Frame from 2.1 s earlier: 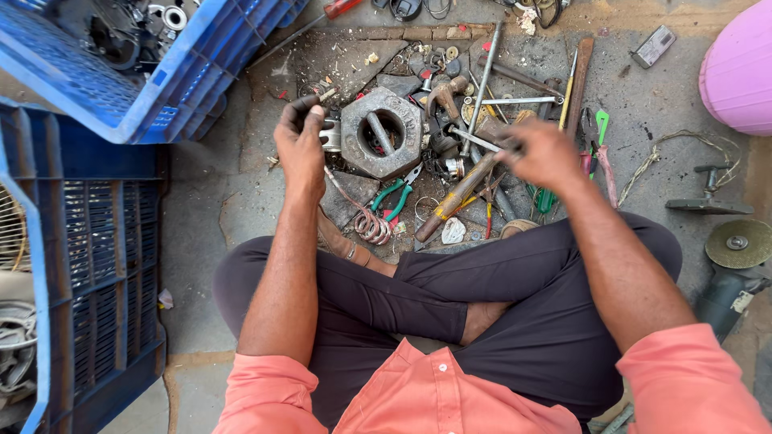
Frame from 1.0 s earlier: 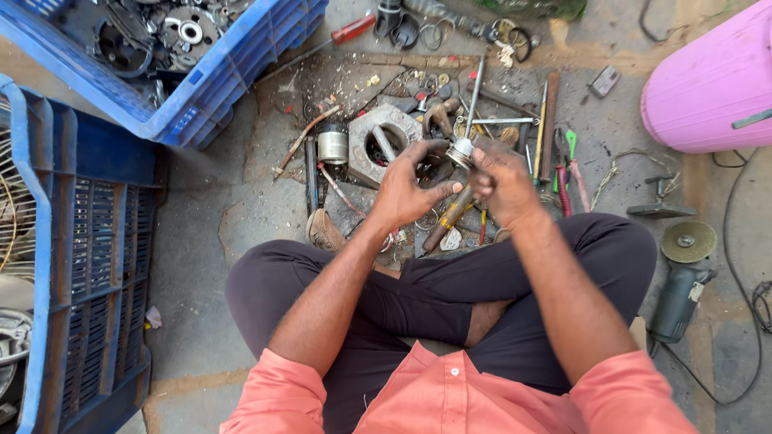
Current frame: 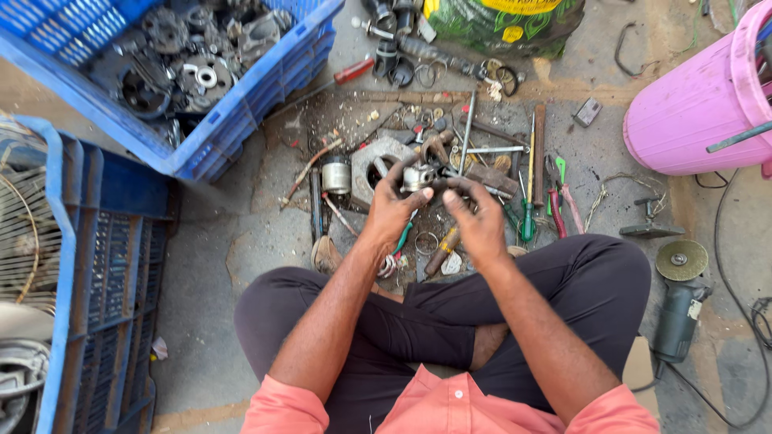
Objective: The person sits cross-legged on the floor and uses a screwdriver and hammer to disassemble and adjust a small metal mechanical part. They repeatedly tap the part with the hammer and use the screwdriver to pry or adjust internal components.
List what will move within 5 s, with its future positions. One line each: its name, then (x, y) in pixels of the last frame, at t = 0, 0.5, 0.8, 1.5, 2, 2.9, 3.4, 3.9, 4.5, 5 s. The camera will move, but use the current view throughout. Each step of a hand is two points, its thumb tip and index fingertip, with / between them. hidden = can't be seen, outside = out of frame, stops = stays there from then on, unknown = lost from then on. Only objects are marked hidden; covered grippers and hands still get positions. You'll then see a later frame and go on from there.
small silver metal piston: (417, 178) (433, 174) (434, 176) (439, 186) (440, 186) (446, 185) (440, 189) (447, 190) (438, 194) (403, 161)
left hand: (434, 194)/(419, 155) (428, 187)/(424, 162) (441, 198)/(431, 162) (444, 211)/(439, 170) (444, 211)/(437, 169) (441, 202)/(436, 169) (443, 203)/(436, 176) (448, 211)/(447, 176) (433, 215)/(437, 175) (411, 179)/(402, 143)
right hand: (446, 195)/(449, 182) (444, 195)/(455, 174) (452, 189)/(459, 173) (460, 194)/(463, 172) (464, 190)/(462, 174) (466, 190)/(467, 187) (459, 203)/(464, 197) (465, 197)/(469, 198) (460, 195)/(470, 199) (463, 191)/(456, 207)

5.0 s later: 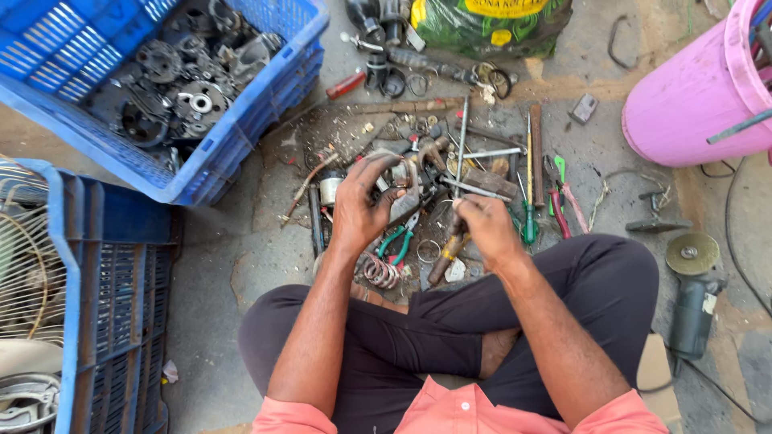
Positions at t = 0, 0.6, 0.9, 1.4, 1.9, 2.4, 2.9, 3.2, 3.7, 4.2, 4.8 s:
small silver metal piston: (396, 176) (383, 177) (405, 182) (414, 191) (415, 194) (417, 194) (415, 196) (412, 200) (417, 208) stops
left hand: (404, 193)/(394, 158) (390, 185)/(381, 166) (407, 197)/(406, 172) (420, 208)/(412, 180) (426, 213)/(413, 185) (428, 211)/(416, 184) (400, 190)/(416, 184) (399, 186)/(423, 196) (412, 194)/(429, 203) (424, 203)/(426, 206) (423, 211)/(424, 196)
right hand: (457, 201)/(452, 217) (477, 107)/(478, 99) (448, 194)/(448, 180) (434, 200)/(433, 187) (431, 208)/(432, 192) (439, 203)/(436, 194) (434, 214)/(437, 183) (428, 216)/(426, 185) (430, 214)/(421, 191) (439, 212)/(435, 191) (459, 195)/(461, 191)

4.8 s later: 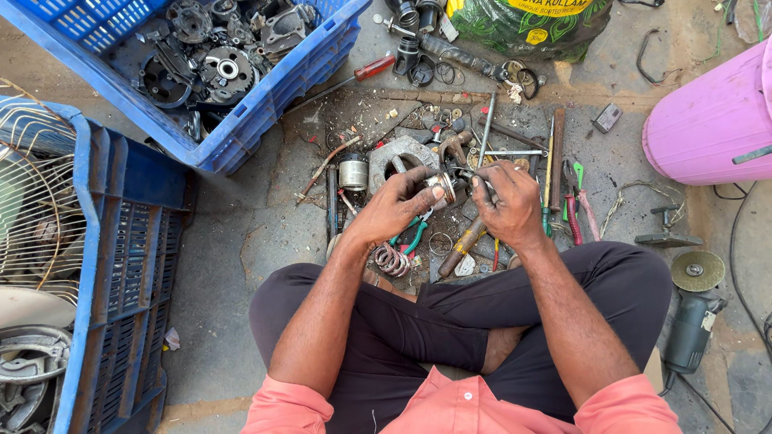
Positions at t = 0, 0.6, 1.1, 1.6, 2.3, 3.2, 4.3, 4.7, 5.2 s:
small silver metal piston: (440, 189) (436, 187) (443, 189) (426, 180) (442, 178) (452, 198) (425, 159) (432, 169) (438, 185)
left hand: (442, 194)/(442, 180) (437, 207)/(431, 173) (444, 208)/(438, 177) (439, 210)/(429, 172) (439, 198)/(438, 161) (457, 220)/(456, 182) (412, 164)/(421, 150) (410, 161)/(438, 174) (417, 166)/(440, 188)
right hand: (477, 183)/(480, 179) (452, 199)/(460, 185) (460, 186)/(470, 188) (514, 168)/(514, 166) (458, 193)/(463, 166) (469, 184)/(464, 171) (464, 188)/(464, 171) (454, 187)/(459, 161) (452, 193)/(455, 162)

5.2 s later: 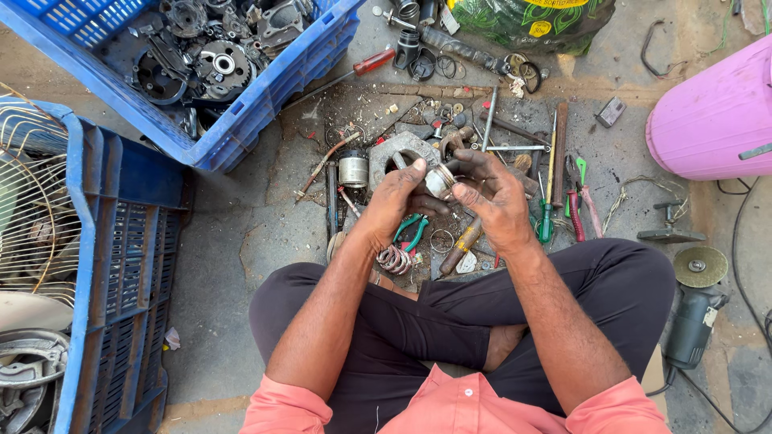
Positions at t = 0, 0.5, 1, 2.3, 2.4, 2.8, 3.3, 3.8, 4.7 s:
small silver metal piston: (440, 181) (436, 175) (434, 179) (418, 155) stops
long screwdriver with green handle and yellow shaft: (550, 178) (550, 178) (550, 178) (550, 178) (550, 178) (550, 178) (550, 178) (557, 162) (535, 189)
left hand: (419, 162)/(442, 184) (416, 162)/(445, 187) (408, 163)/(444, 184) (420, 166)/(415, 145) (417, 166)/(412, 141) (417, 168)/(412, 141) (419, 167)/(414, 140) (419, 168)/(416, 133) (415, 156)/(421, 128)
right hand: (454, 189)/(458, 156) (460, 183)/(454, 166) (434, 210)/(452, 168) (566, 136)/(576, 128) (552, 160)/(560, 155) (502, 225)/(520, 216) (561, 174)/(569, 179) (542, 176)/(557, 176) (500, 186)/(488, 166)

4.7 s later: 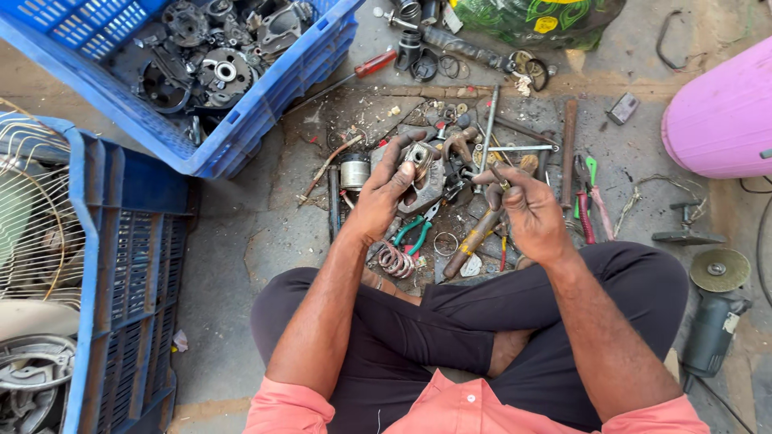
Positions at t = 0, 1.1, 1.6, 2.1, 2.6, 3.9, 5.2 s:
small silver metal piston: (416, 158) (411, 166) (414, 167) (418, 168) (420, 164) (428, 182) (437, 206)
long screwdriver with green handle and yellow shaft: (516, 199) (499, 229) (500, 232) (520, 241) (519, 234) (511, 239) (510, 208)
left hand: (415, 163)/(422, 135) (436, 186)/(420, 141) (437, 190)/(422, 143) (439, 189)/(425, 147) (441, 183)/(424, 144) (432, 193)/(420, 153) (434, 211)/(445, 181)
right hand: (501, 192)/(489, 172) (459, 202)/(461, 185) (459, 203)/(462, 186) (458, 205)/(460, 188) (460, 199)/(461, 181) (451, 203)/(456, 180) (462, 210)/(468, 178)

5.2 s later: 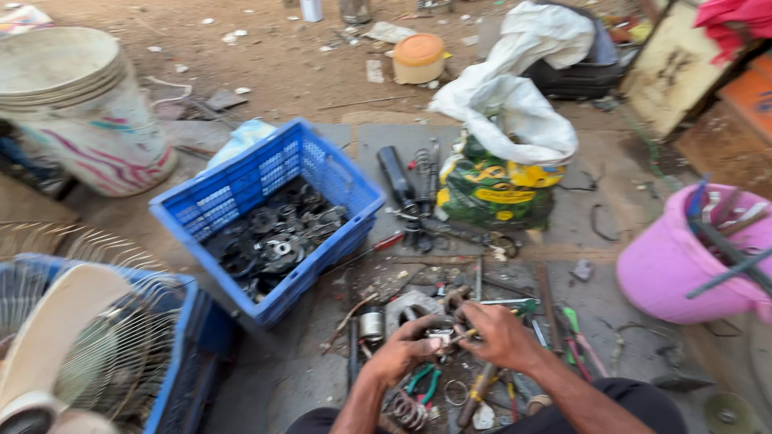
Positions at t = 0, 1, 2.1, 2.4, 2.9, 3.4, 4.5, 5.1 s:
small silver metal piston: (439, 339) (445, 332) (436, 325) (434, 324) (433, 324) (431, 322) (429, 330) (417, 321)
long screwdriver with green handle and yellow shaft: (492, 322) (498, 331) (488, 338) (489, 330) (483, 326) (482, 336) (487, 329) (486, 329)
left hand: (437, 341)/(443, 319) (452, 349)/(454, 318) (449, 344)/(438, 318) (439, 333)/(437, 318) (440, 343)/(438, 313) (437, 340)/(432, 314) (423, 322)/(430, 313) (408, 305)/(424, 312)
right hand: (460, 343)/(461, 315) (462, 336)/(464, 322) (458, 339)/(461, 325) (460, 326)/(466, 323) (458, 324)/(468, 314) (449, 329)/(452, 322) (461, 319)/(465, 310) (451, 333)/(456, 314)

